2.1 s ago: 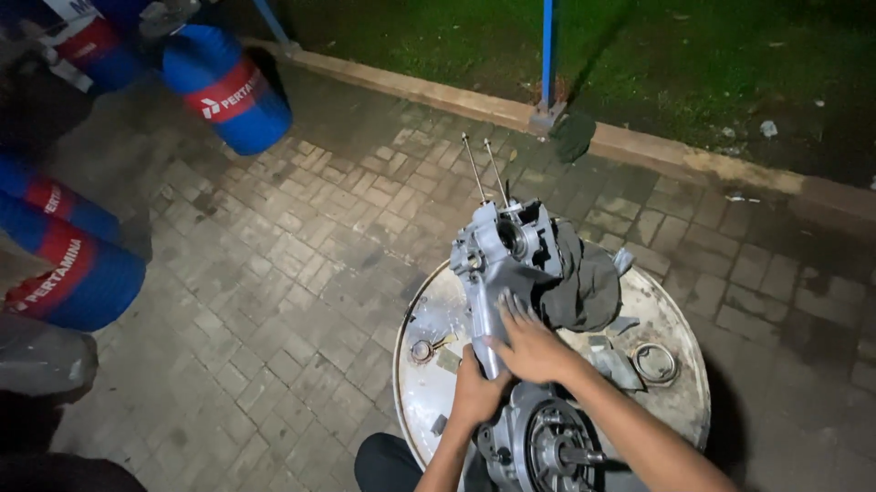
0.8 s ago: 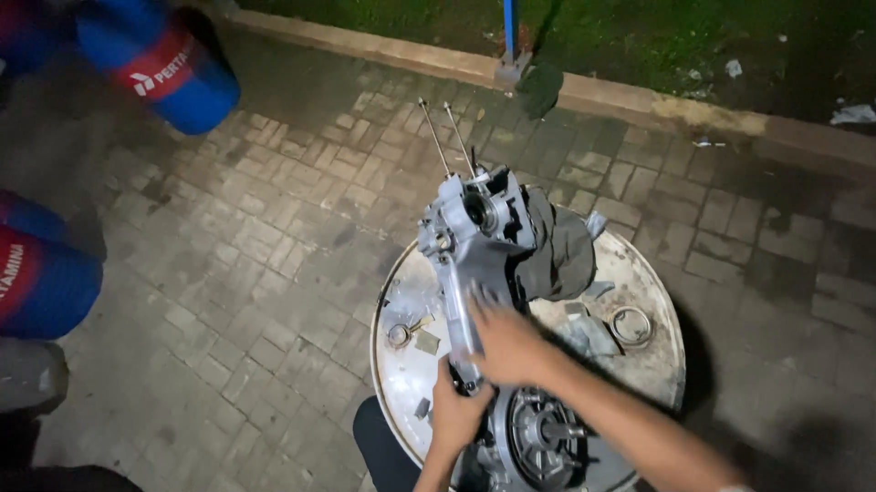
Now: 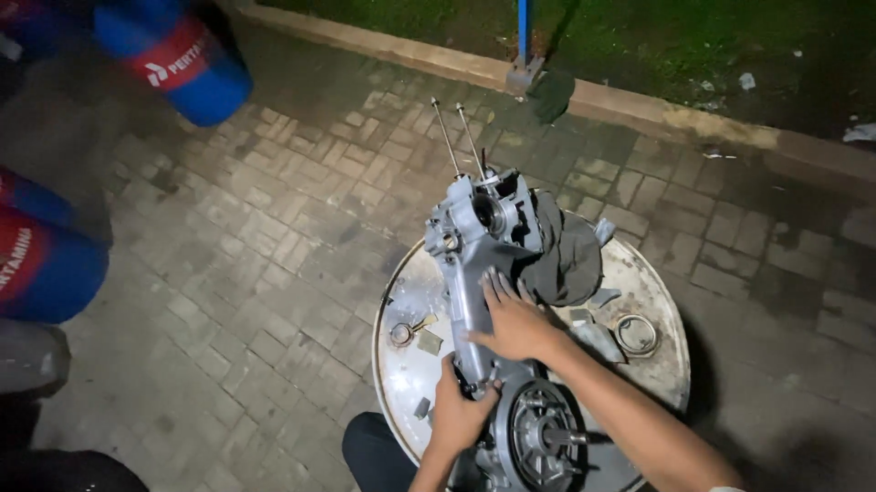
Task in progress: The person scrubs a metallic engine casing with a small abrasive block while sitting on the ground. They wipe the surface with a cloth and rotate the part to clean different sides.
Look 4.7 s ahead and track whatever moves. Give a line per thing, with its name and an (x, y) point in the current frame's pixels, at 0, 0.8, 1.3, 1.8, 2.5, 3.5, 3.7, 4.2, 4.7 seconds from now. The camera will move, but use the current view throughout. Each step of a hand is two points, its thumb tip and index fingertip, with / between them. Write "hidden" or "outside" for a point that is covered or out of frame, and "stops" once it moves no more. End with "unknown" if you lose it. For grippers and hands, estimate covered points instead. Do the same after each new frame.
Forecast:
right hand: (466, 335)/(492, 277) (434, 367)/(459, 298) (447, 322)/(479, 266) (440, 346)/(461, 278) (447, 366)/(466, 298) (445, 356)/(475, 281) (466, 321)/(488, 275) (468, 344)/(489, 276) (462, 417)/(464, 326)

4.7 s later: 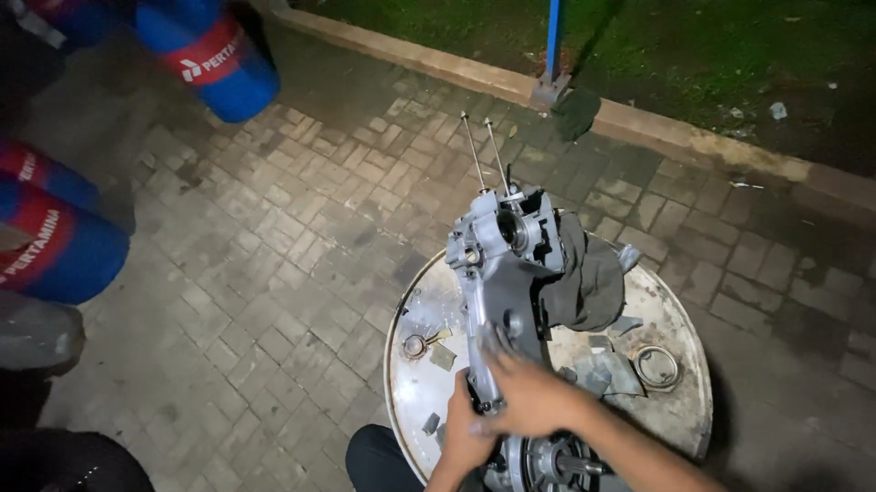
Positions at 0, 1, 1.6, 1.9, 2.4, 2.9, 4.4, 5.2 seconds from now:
left hand: (502, 414)/(482, 371) (502, 402)/(476, 371) (496, 403)/(470, 372) (487, 409)/(474, 370) (466, 401)/(469, 375) (454, 399)/(471, 377) stops
right hand: (474, 427)/(482, 336) (469, 361)/(483, 291) (472, 365)/(480, 296) (508, 424)/(499, 377) (490, 446)/(486, 371) (493, 436)/(484, 366) (485, 420)/(485, 349) (463, 395)/(474, 333)

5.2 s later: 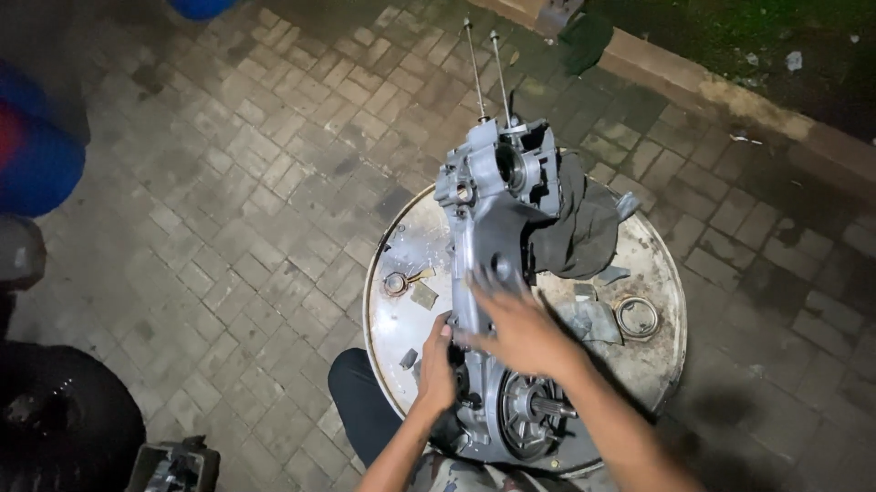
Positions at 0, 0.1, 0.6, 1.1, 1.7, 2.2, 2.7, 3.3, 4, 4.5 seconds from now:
right hand: (450, 334)/(465, 271) (465, 386)/(477, 315) (487, 378)/(484, 321) (473, 371)/(481, 309) (489, 319)/(514, 276) (454, 332)/(487, 270) (484, 338)/(479, 290) (510, 353)/(500, 318) (505, 327)/(513, 289) (497, 298)/(508, 258)

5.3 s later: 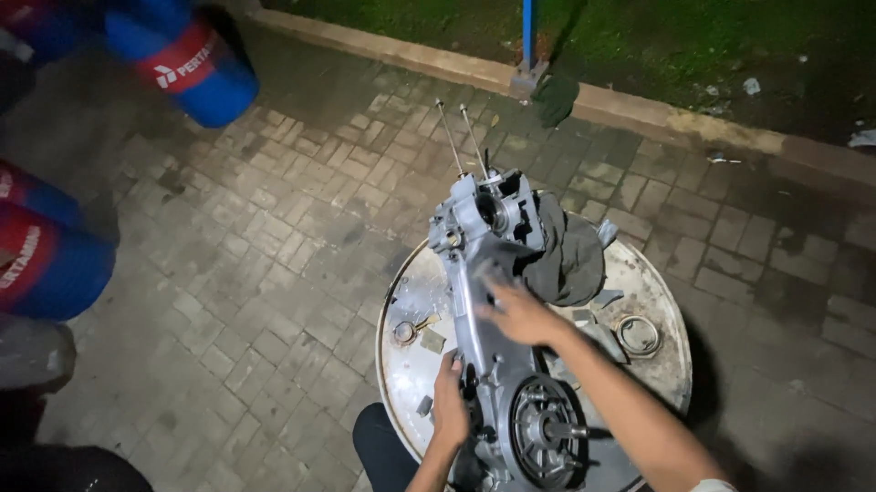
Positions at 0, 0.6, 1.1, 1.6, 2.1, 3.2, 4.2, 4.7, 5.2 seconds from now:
silver metal engine casing: (493, 303) (489, 310) (496, 307) (494, 300) (495, 302) (489, 304) (489, 303) (488, 308) (477, 315)
left hand: (454, 366)/(467, 352) (457, 366)/(465, 355) (464, 364)/(468, 354) (463, 360)/(468, 349) (466, 362)/(469, 352) (462, 364)/(466, 354) (448, 363)/(472, 369) (444, 365)/(458, 348) (475, 391)/(456, 351)
right hand: (479, 303)/(485, 265) (478, 306)/(478, 267) (487, 293)/(499, 266) (497, 286)/(499, 259) (505, 283)/(514, 265) (482, 328)/(483, 286) (492, 362)/(467, 334) (483, 341)/(466, 315) (500, 362)/(477, 345)

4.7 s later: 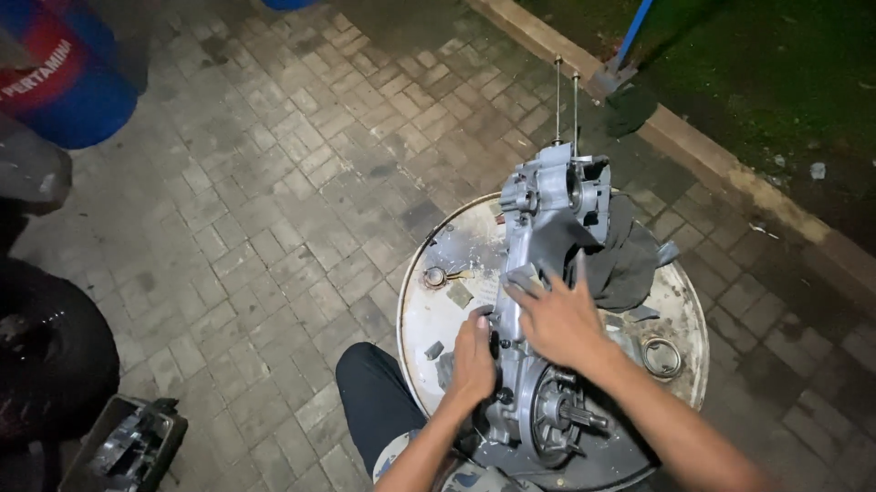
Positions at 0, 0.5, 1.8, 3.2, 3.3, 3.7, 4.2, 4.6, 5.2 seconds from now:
small grey abrasive piece: (523, 280) (518, 303) (503, 288) (510, 269) (510, 279) (518, 271) (521, 257) (528, 237) (530, 249)
left hand: (478, 322)/(489, 312) (516, 356)/(501, 312) (544, 333)/(499, 292) (550, 315)/(508, 266) (560, 331)/(508, 282) (560, 325)/(514, 269) (569, 307)/(515, 258) (571, 286)/(522, 235) (567, 293)/(523, 242)
right hand: (522, 313)/(510, 283) (534, 338)/(513, 314) (574, 390)/(563, 373) (575, 382)/(566, 369) (576, 379)/(565, 369) (572, 382)/(560, 370) stops

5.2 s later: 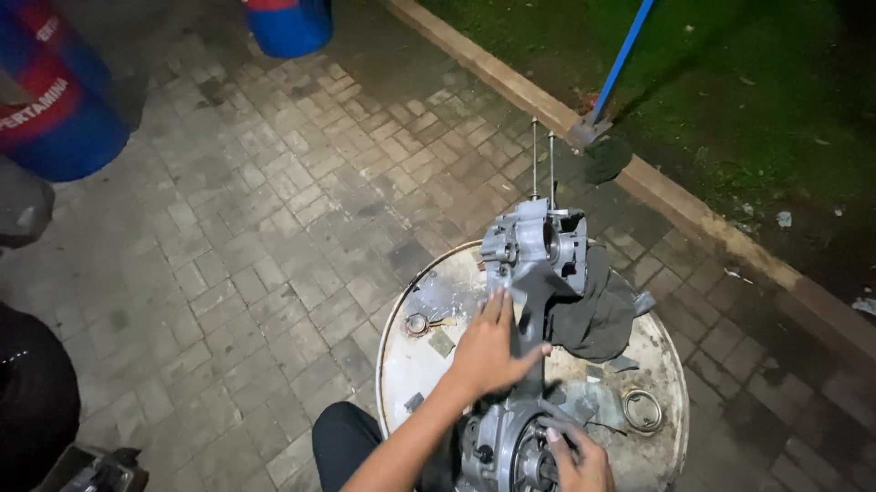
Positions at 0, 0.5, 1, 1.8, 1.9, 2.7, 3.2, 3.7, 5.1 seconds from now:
small grey abrasive piece: (509, 299) (508, 288) (486, 274) (482, 263) (480, 263) (469, 261) (451, 317) (443, 371) (454, 376)
left hand: (546, 346)/(502, 291) (542, 328)/(500, 284) (535, 312)/(490, 277) (534, 293)/(490, 269) (537, 298)/(488, 267) (489, 269)/(473, 249) (465, 319)/(461, 325) (450, 376)/(454, 377) (457, 384)/(454, 376)

